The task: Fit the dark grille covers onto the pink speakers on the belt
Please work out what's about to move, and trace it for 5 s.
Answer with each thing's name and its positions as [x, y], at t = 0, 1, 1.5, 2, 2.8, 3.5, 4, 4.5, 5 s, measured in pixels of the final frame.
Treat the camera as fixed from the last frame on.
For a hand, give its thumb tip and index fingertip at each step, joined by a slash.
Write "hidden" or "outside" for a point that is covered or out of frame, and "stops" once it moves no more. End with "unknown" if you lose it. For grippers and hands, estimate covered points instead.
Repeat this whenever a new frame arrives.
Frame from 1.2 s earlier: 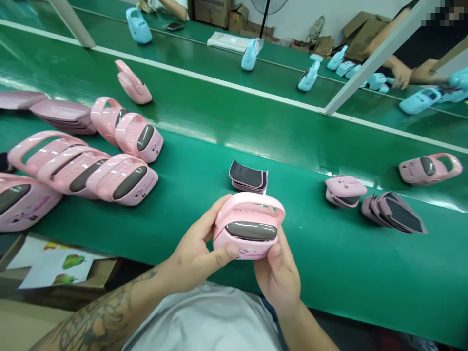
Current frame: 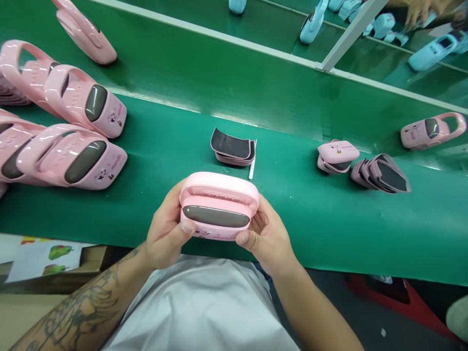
pink speaker with printed grille cover: [218, 208] [229, 223] [217, 204] [230, 192] [238, 189] [228, 197] [213, 226] [204, 233] [204, 229]
left hand: [192, 220]/[205, 184] [210, 248]/[208, 191] [162, 161]/[214, 178] unknown
right hand: [234, 239]/[231, 189] [241, 252]/[241, 200] [240, 231]/[241, 187] [310, 167]/[244, 161] [268, 175]/[253, 164] [258, 200]/[249, 178] [213, 248]/[202, 197] [214, 244]/[198, 218] [202, 244]/[196, 210]

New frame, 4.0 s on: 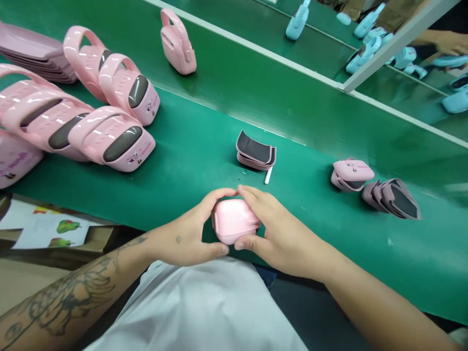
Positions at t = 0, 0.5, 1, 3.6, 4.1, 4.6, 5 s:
pink speaker with printed grille cover: [235, 220] [226, 226] [225, 222] hidden hidden [278, 196] [263, 202]
left hand: [231, 251]/[241, 193] [232, 252]/[233, 202] [228, 245]/[222, 198] unknown
right hand: [233, 242]/[227, 191] [231, 238]/[220, 211] [222, 237]/[218, 203] unknown

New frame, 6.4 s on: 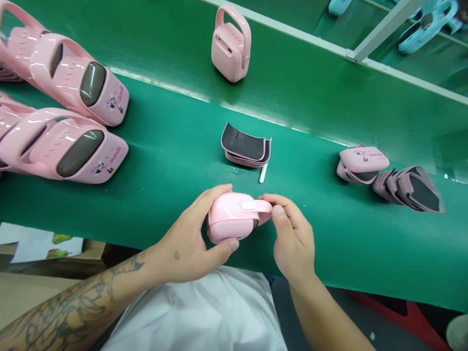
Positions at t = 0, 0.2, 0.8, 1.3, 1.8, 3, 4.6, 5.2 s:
pink speaker with printed grille cover: [234, 217] [234, 216] [226, 213] [217, 206] [215, 206] [215, 213] hidden [191, 197]
thin white-handled tool: [264, 171] [264, 171] [273, 159] [300, 189] [247, 207] hidden [249, 223] [226, 224]
left hand: [235, 236]/[230, 188] [235, 234]/[225, 186] [223, 226]/[216, 187] [218, 218]/[215, 182] [230, 211]/[222, 187] [235, 216]/[227, 205] unknown
right hand: [276, 203]/[262, 200] [281, 204]/[271, 195] [273, 169]/[272, 159] [304, 201]/[283, 193] [275, 213]/[251, 204] [250, 221]/[246, 221] [254, 226]/[236, 216] [227, 230]/[208, 212]

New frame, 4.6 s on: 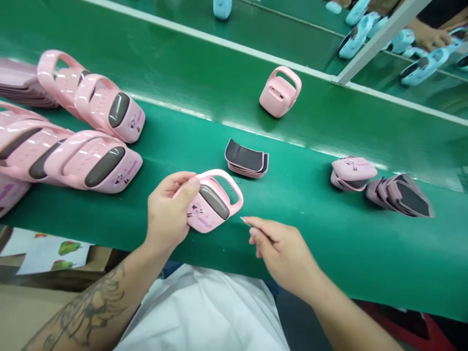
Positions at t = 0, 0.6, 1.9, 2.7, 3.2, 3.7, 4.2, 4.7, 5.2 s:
pink speaker with printed grille cover: hidden [200, 202] [211, 209] [225, 216] [225, 221] [215, 229] [214, 230] [222, 226] [223, 221]
thin white-handled tool: [252, 226] [232, 228] [275, 209] [279, 188] [278, 184] [255, 202] [264, 226] [269, 241] [272, 170]
right hand: [257, 229]/[240, 221] [232, 234]/[215, 217] [276, 216]/[269, 209] [263, 222]/[272, 200] [274, 193]/[274, 183] [218, 246]/[222, 211] [218, 244]/[214, 208] [272, 250]/[275, 237] [275, 171]/[276, 171]

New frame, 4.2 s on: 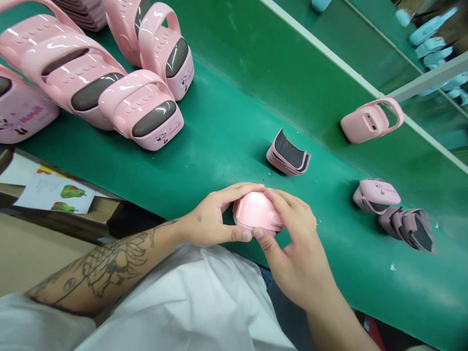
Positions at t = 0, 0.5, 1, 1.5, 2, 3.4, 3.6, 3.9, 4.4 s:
pink speaker with printed grille cover: [256, 214] [263, 211] [263, 207] [257, 210] [249, 213] [263, 209] [266, 215] [278, 198] [295, 197]
pink speaker without grille cover: [368, 123] [368, 123] [368, 123] [368, 123] [368, 123] hidden [237, 96] stops
thin white-handled tool: [295, 221] [286, 236] [303, 170] [292, 182] stops
left hand: [254, 244]/[265, 187] [252, 239]/[262, 186] [251, 228]/[254, 178] [253, 236]/[264, 185] [255, 242]/[264, 189] [251, 231]/[257, 183] [256, 239]/[265, 188] [258, 181]/[259, 172] [276, 166]/[272, 180]
right hand: [257, 227]/[262, 192] [287, 245]/[290, 234] [309, 172]/[305, 172] [253, 222]/[258, 185] [255, 226]/[254, 191] unknown

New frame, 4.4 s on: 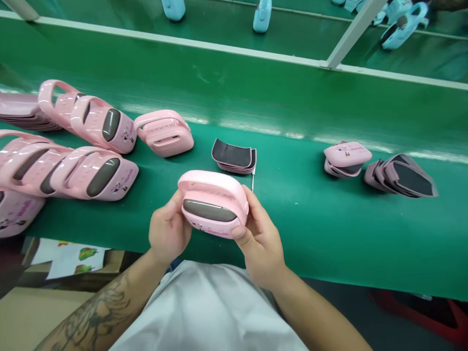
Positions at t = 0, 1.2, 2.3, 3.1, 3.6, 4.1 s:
pink speaker with printed grille cover: [213, 206] [254, 160] hidden [310, 105] stops
pink speaker without grille cover: [165, 134] [165, 134] [164, 138] [171, 151] [157, 175] hidden
thin white-handled tool: [253, 180] [253, 180] [253, 180] [249, 180] [294, 170] [315, 148]
left hand: [182, 187]/[204, 194] [195, 100]/[239, 140] [164, 153]/[127, 113] [153, 149]/[166, 151] [143, 136]/[175, 141] unknown
right hand: [233, 225]/[239, 187] [336, 145]/[268, 140] unknown

